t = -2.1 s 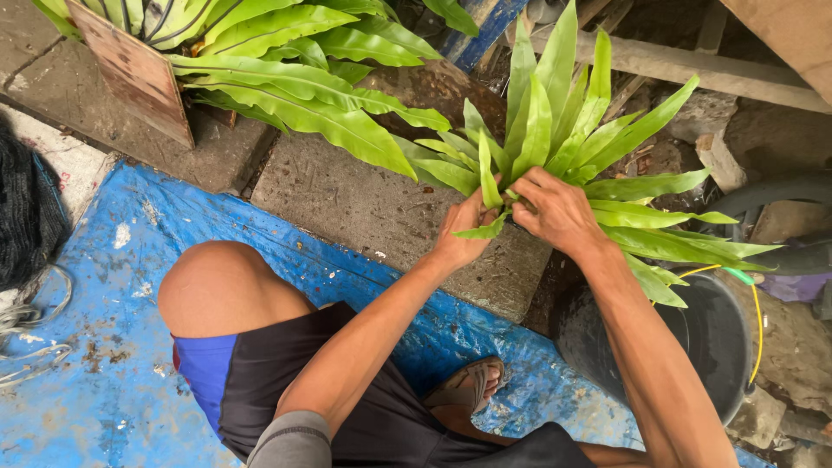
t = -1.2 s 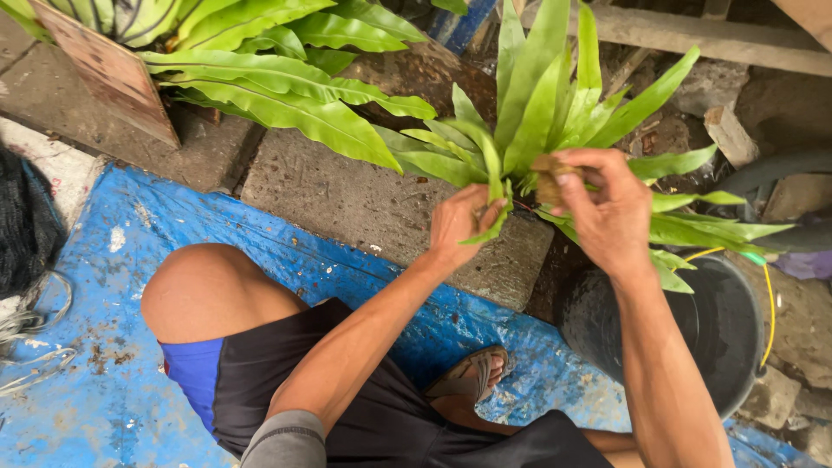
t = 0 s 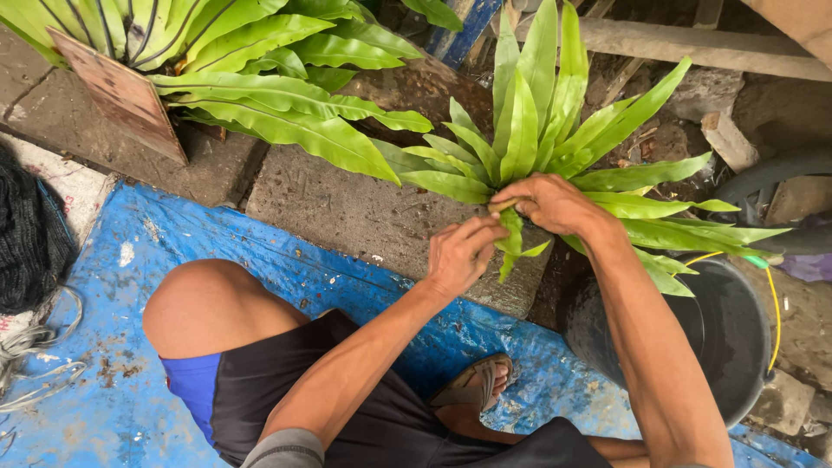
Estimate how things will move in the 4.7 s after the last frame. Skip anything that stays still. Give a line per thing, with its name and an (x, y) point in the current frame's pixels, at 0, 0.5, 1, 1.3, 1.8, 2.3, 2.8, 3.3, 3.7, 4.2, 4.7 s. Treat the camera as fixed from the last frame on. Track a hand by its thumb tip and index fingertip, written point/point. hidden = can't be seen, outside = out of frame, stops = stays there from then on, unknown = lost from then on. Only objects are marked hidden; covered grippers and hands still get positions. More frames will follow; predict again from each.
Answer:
small yellow-brown sponge: (502, 204) (497, 197) (497, 190) (493, 187) (510, 193) (540, 174) (695, 312) (694, 324) (481, 291) (499, 198) hidden
left hand: (490, 240)/(503, 231) (498, 255)/(509, 245) (497, 253)/(509, 241) (498, 244)/(508, 235) (496, 243)/(505, 234) (494, 222)/(495, 199) (471, 222)/(475, 201) (478, 193)/(466, 192) (466, 185)/(464, 192) (458, 178)/(461, 187) (463, 180)/(458, 204)
right hand: (518, 207)/(494, 200) (507, 212)/(485, 191) (496, 203)/(494, 192) (495, 200)/(493, 188) (503, 204)/(494, 190) (524, 187)/(515, 176) (692, 306)/(698, 298) (685, 326)/(689, 312) (473, 290)/(468, 269) (499, 190)/(501, 176) (483, 195)/(486, 184)

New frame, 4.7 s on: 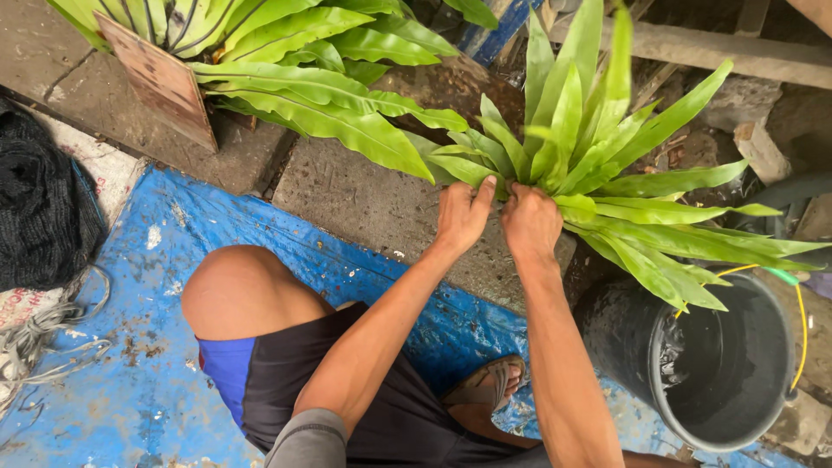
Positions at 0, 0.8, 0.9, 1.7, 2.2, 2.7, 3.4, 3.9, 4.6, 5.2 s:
small yellow-brown sponge: hidden hidden hidden hidden (514, 192) (507, 196) (502, 196) (487, 206) hidden hidden
left hand: (493, 179)/(485, 202) (491, 187)/(497, 188) (489, 186)/(497, 190) (479, 185)/(493, 180) (428, 159)/(494, 180) (486, 180)/(487, 183) (470, 222)/(499, 197) (472, 228)/(501, 208) (433, 162)/(496, 199) (423, 168)/(482, 200)
right hand: (511, 195)/(515, 183) (512, 200)/(516, 191) (508, 198)/(513, 189) (502, 201)/(502, 189) (519, 205)/(515, 193) (516, 207)/(514, 195) (516, 210)/(506, 190) (508, 217)/(496, 196) (487, 226)/(476, 206) (470, 234)/(456, 213)

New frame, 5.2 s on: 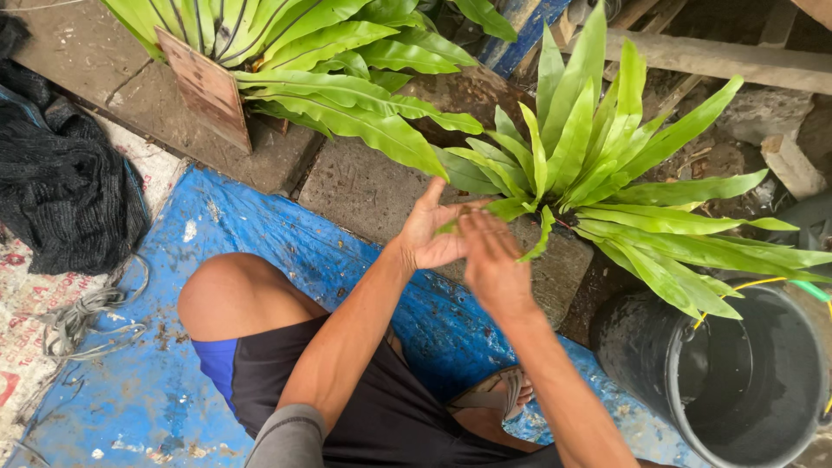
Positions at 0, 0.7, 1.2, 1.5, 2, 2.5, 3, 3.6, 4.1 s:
small yellow-brown sponge: hidden (479, 261) hidden hidden hidden hidden (516, 220) (507, 199) (486, 272)
left hand: (437, 173)/(495, 205) (485, 205)/(493, 190) (529, 206)/(532, 183) (552, 211)/(555, 184) (539, 204)/(543, 175) (534, 202)/(531, 172) (540, 207)/(517, 172) (539, 208)/(504, 181) (514, 187)/(496, 186)
right hand: (480, 235)/(467, 214) (492, 260)/(489, 253) (530, 213)/(527, 206) (531, 215)/(525, 202) (533, 212)/(530, 199) (536, 218)/(536, 207) (534, 223)/(532, 207) (505, 231)/(507, 211) (498, 275)/(489, 257)

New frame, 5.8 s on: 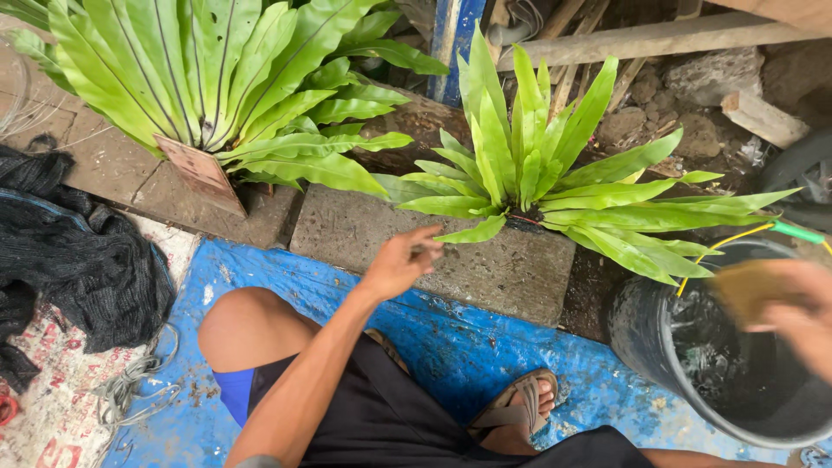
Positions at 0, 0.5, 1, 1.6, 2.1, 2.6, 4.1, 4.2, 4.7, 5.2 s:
small yellow-brown sponge: hidden hidden (505, 215) (483, 217) (472, 208) (466, 207) hidden hidden (426, 189) (420, 179)
left hand: (429, 255)/(435, 226) (494, 243)/(503, 195) (452, 218)/(446, 208) (443, 198)/(459, 210) (456, 204)/(462, 198) (455, 202)/(460, 203) (430, 195)/(447, 209) (430, 196)/(447, 206) (413, 188)/(426, 175) (399, 186)/(426, 175)

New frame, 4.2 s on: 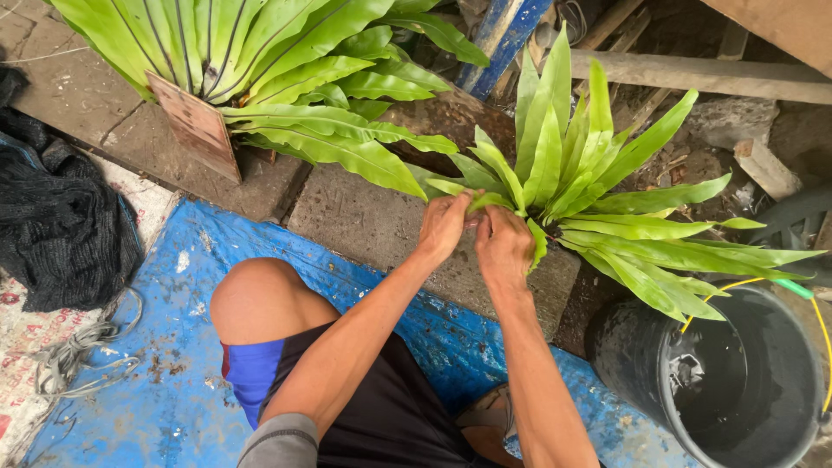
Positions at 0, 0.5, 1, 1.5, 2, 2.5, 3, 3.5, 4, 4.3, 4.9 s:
small yellow-brown sponge: hidden (475, 183) (475, 172) (439, 274) (473, 246) (497, 227) (496, 211) (496, 193) (487, 199) (473, 194) (445, 293)
left hand: (468, 189)/(481, 202) (460, 180)/(472, 167) (452, 177)/(474, 168) (483, 207)/(480, 166) (482, 207)/(487, 192) (487, 203)/(489, 191) (464, 194)/(462, 184) (470, 193)/(463, 188) (447, 182)/(453, 180) (434, 180)/(444, 178) (482, 193)/(475, 202)
right hand: (483, 214)/(484, 202) (478, 204)/(482, 190) (480, 188)/(484, 170) (459, 282)/(459, 269) (486, 235)/(483, 228) (512, 219)/(504, 213) (504, 221)/(505, 207) (494, 212)/(493, 194) (492, 196)/(491, 185) (476, 192)/(474, 184) (437, 292)/(438, 283)

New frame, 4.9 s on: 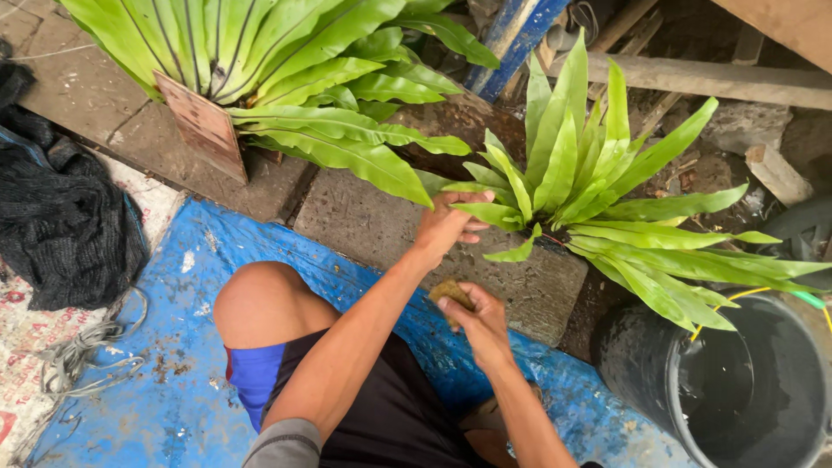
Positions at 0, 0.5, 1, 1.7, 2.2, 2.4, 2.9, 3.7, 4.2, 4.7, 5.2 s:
small yellow-brown sponge: (450, 296) (489, 266) (528, 237) (504, 242) (498, 228) (521, 214) hidden hidden hidden hidden hidden
left hand: (488, 196)/(480, 205) (502, 215)/(495, 206) (500, 223)/(487, 216) (482, 209)/(493, 188) (475, 202)/(474, 209) (477, 202)/(483, 190) (483, 195)/(487, 192) (479, 190)/(476, 217) (477, 193)/(482, 209) (473, 192)/(484, 200) (465, 177)/(485, 189)
right hand: (442, 296)/(443, 287) (468, 241)/(488, 221) (519, 239)/(536, 217) (507, 251)/(513, 225) (499, 234)/(502, 215) (519, 215)/(530, 196) (508, 208)/(511, 205) (503, 212)/(509, 200) (505, 212)/(510, 198) (500, 210)/(502, 194) (494, 213)/(491, 196)

